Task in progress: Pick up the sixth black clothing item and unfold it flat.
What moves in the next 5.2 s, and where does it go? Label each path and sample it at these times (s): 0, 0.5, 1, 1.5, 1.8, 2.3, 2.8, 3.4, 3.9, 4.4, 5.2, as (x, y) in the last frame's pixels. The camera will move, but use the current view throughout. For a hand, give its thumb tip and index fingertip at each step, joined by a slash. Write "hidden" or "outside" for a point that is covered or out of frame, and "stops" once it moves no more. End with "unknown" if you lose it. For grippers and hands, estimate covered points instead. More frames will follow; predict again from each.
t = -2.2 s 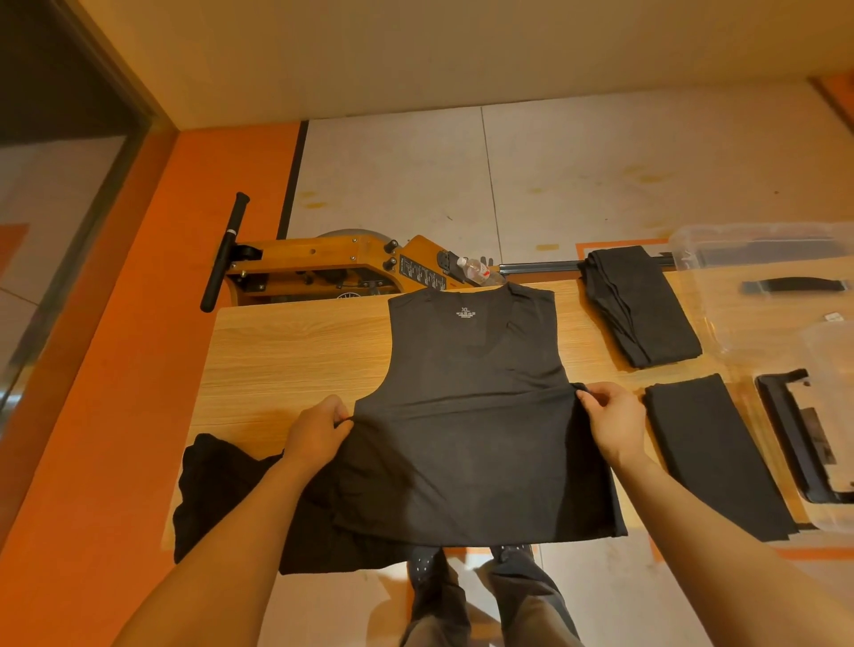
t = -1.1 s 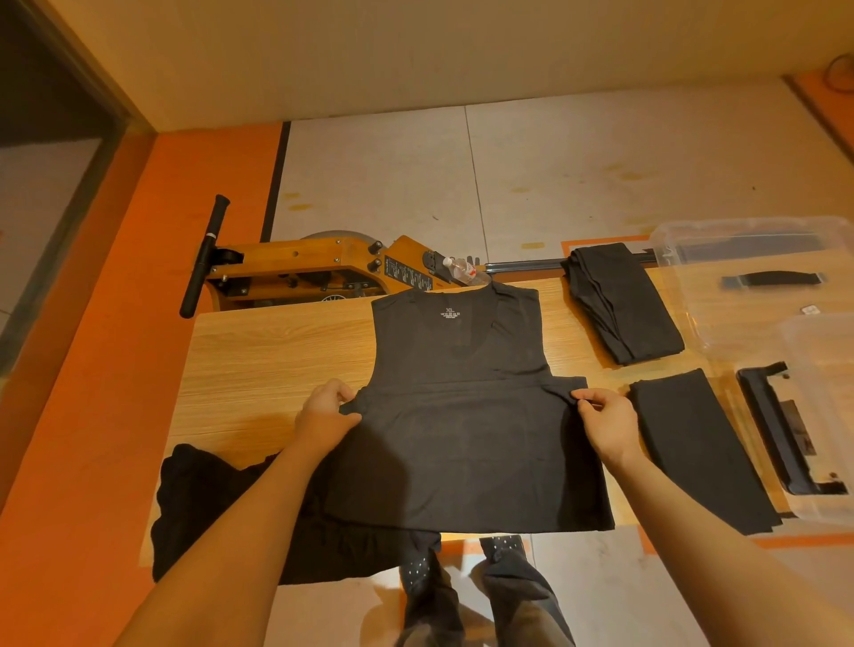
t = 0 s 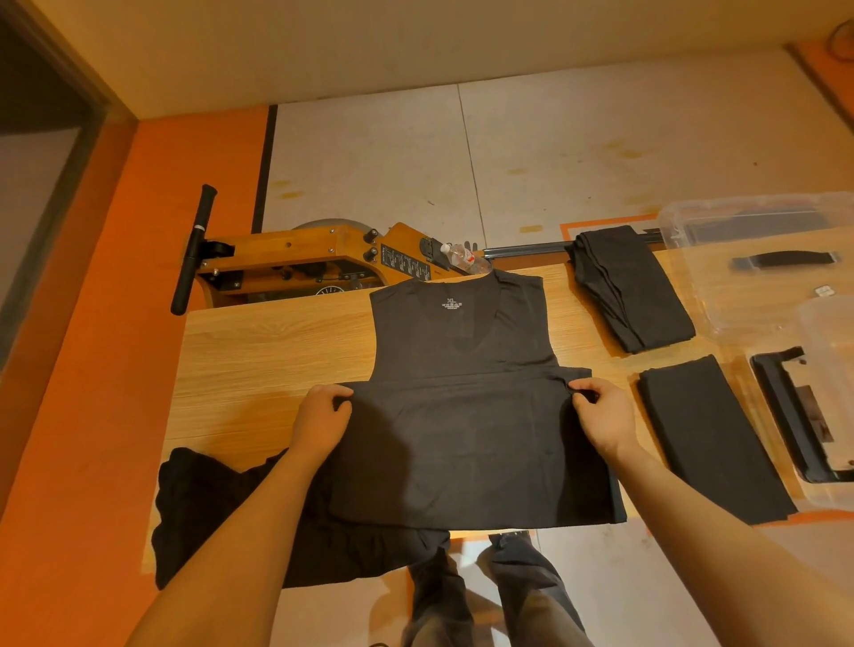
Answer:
black sleeveless shirt: (464, 407) (463, 391) (459, 354) (459, 369) (463, 392) (466, 398) stops
left hand: (344, 402)/(350, 389) (353, 353)/(332, 337) (373, 288)/(336, 265) (426, 406)/(388, 336) (433, 433)/(387, 361) (423, 453)/(384, 422) (419, 478)/(393, 447) (405, 503)/(383, 459) (402, 504)/(381, 458) (393, 503)/(378, 462) (360, 515)/(361, 495)
right hand: (577, 396)/(572, 384) (583, 343)/(583, 331) (535, 284)/(563, 256) (484, 378)/(512, 343) (494, 407)/(521, 369) (531, 465)/(547, 432) (588, 470)/(621, 427) (619, 478)/(616, 478) (634, 473)/(629, 469) (631, 468)/(633, 473) (625, 469)/(624, 466)

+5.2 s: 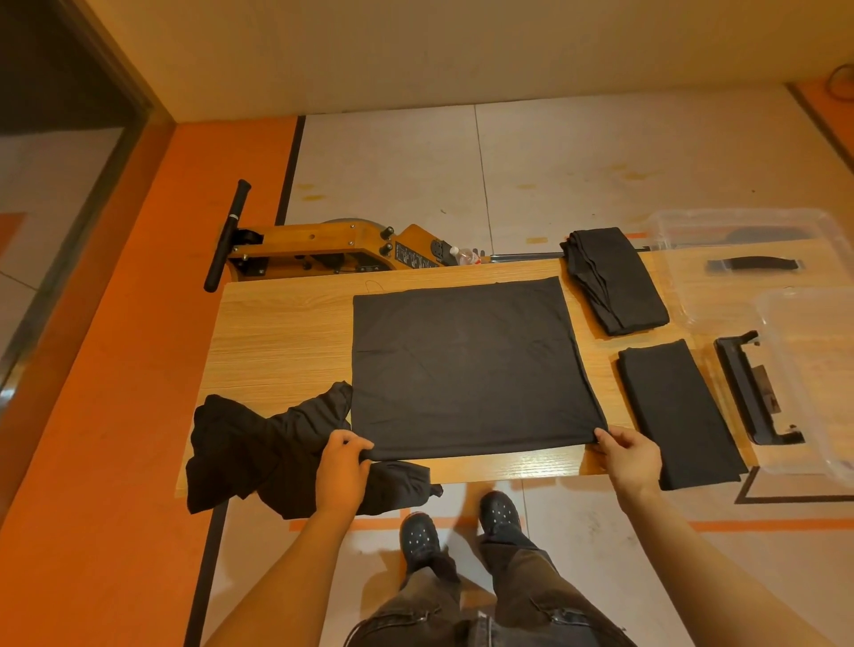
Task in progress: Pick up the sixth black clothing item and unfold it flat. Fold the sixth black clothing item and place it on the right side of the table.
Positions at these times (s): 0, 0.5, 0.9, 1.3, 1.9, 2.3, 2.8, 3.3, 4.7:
black sleeveless shirt: (470, 368) (468, 360) (464, 344) (464, 347) (462, 341) (460, 341) (462, 341) (461, 335) (462, 322)
left hand: (367, 459)/(368, 443) (360, 429)/(367, 425) (349, 353)/(354, 351) (364, 364)/(355, 354) (349, 347)/(344, 345) (356, 355)/(368, 348) (361, 355)/(373, 350) (365, 347)/(362, 332) (462, 352)/(465, 349)
right hand: (600, 431)/(601, 431) (601, 409)/(612, 407) (576, 334)/(581, 338) (564, 345)/(576, 338) (571, 331)/(581, 325) (564, 341)/(567, 326) (569, 339)/(566, 337) (567, 317)/(566, 308) (474, 355)/(477, 347)

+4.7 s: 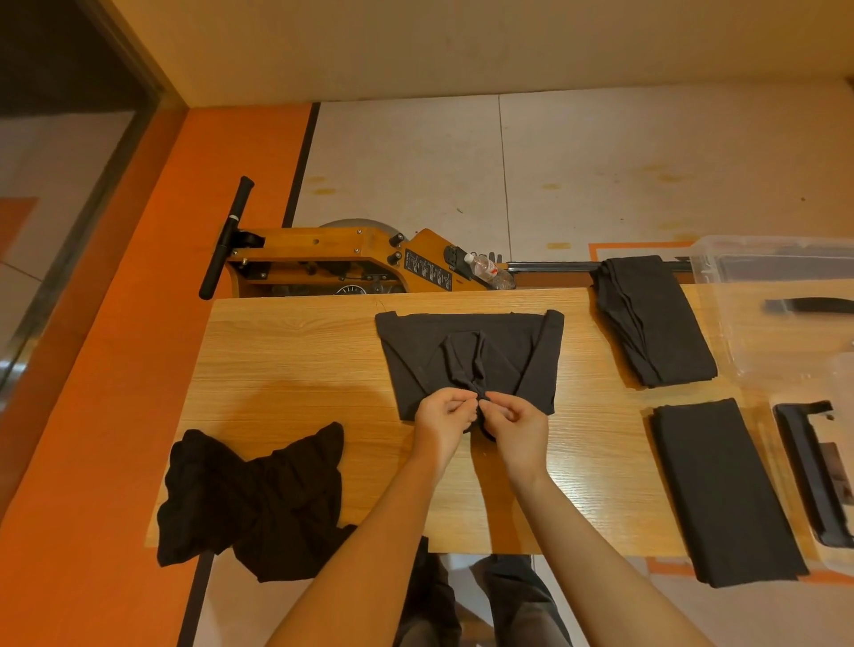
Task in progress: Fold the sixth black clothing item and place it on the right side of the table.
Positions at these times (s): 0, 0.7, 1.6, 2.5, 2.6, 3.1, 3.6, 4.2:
black sleeveless shirt: (472, 360) (478, 364) (487, 406) (493, 404) (501, 403) (505, 404) (503, 397) (494, 329)
left hand: (470, 401)/(473, 396) (449, 359)/(452, 349) (453, 408)/(451, 394) (448, 388)/(453, 394) (454, 390)/(460, 386) (465, 406)/(475, 394) (463, 383)/(461, 377) (426, 268)/(426, 264)
right hand: (484, 406)/(487, 395) (511, 412)/(498, 400) (536, 407)/(537, 394) (573, 409)/(569, 393) (582, 407)/(578, 391) (583, 410)/(579, 394) (594, 399)/(590, 384) (601, 284)/(595, 259)

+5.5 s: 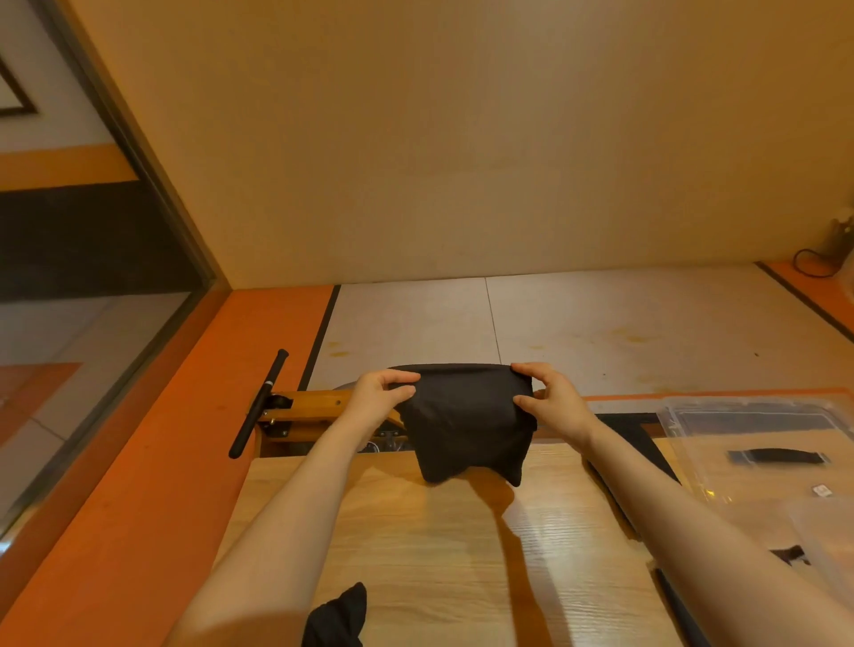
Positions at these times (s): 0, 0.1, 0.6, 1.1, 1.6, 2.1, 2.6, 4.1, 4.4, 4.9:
black sleeveless shirt: (468, 419) (465, 426) (440, 401) (460, 450) (465, 521) (475, 558) (476, 574) (478, 578) (475, 588) (476, 591)
left hand: (411, 386)/(419, 374) (411, 389)/(417, 376) (389, 340)/(402, 345) (413, 430)/(419, 432) (432, 566)/(435, 565) (421, 592)/(427, 595) (426, 564)/(440, 589) (460, 638)/(450, 552) outside/(444, 564) (451, 564)/(437, 501)
right hand: (515, 395)/(512, 364) (513, 398)/(510, 368) (498, 360)/(494, 333) (514, 442)/(509, 418) (529, 573)/(521, 556) (543, 627)/(543, 596) (523, 593)/(527, 567) outside/(531, 596) outside/(528, 577) (503, 549)/(497, 509)

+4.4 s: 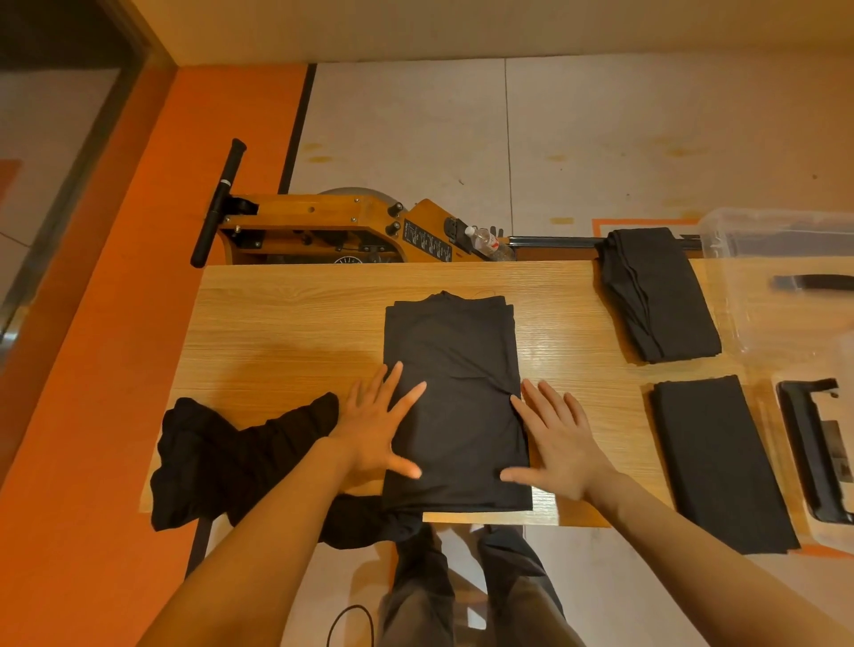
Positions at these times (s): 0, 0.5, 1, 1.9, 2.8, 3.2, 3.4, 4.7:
black sleeveless shirt: (454, 402) (455, 403) (466, 389) stops
left hand: (423, 468)/(422, 379) (430, 379)/(418, 318) (441, 378)/(424, 310) (436, 420)/(426, 376) (419, 465)/(418, 392) (426, 379)/(414, 327) (428, 350)/(409, 308) (409, 303)/(408, 294)
right hand: (498, 464)/(511, 393) (488, 367)/(487, 328) (497, 362)/(509, 307) (503, 438)/(506, 392) (514, 474)/(513, 398) (508, 371)/(519, 330) (515, 344)/(523, 314) (515, 297)/(517, 293)

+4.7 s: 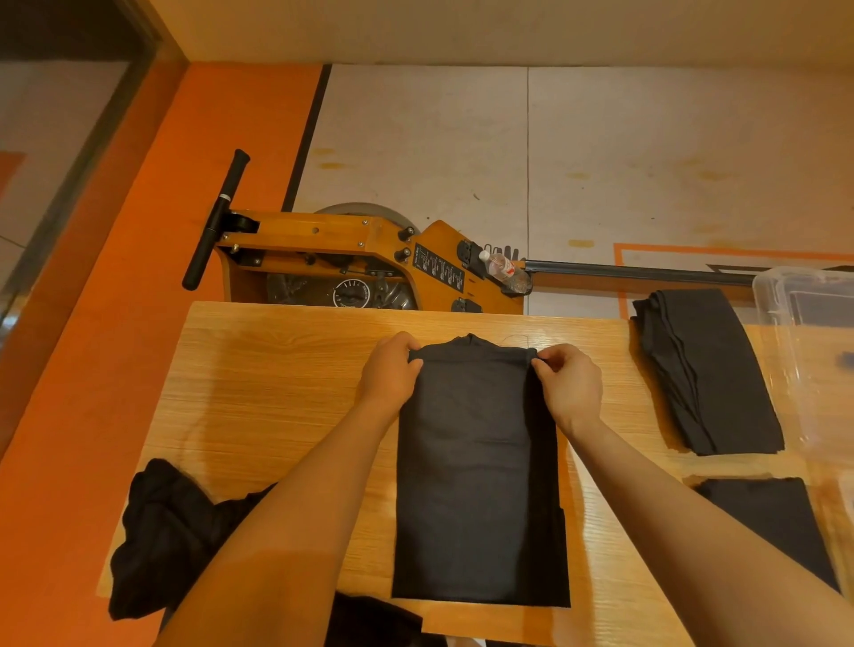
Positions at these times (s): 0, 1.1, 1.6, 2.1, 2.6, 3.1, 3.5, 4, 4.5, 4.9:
black sleeveless shirt: (479, 467) (479, 466) (479, 464) (479, 490) (480, 501) (480, 510) (480, 509) (479, 510) (479, 510) (494, 484)
left hand: (417, 357)/(417, 346) (422, 350)/(424, 339) (416, 346)/(404, 325) (409, 397)/(404, 382) (410, 442)/(405, 424) (414, 472)/(409, 461) (416, 457)/(409, 448) (418, 444)/(405, 403) (414, 428)/(414, 427) (424, 429)/(418, 415)
right hand: (539, 358)/(541, 352) (539, 355)/(529, 349) (541, 349)/(538, 344) (548, 395)/(551, 370) (550, 444)/(547, 420) (544, 466)/(541, 444) (533, 461)/(542, 432) (538, 451)/(545, 415) (542, 438)/(536, 437) (541, 405)/(538, 401)

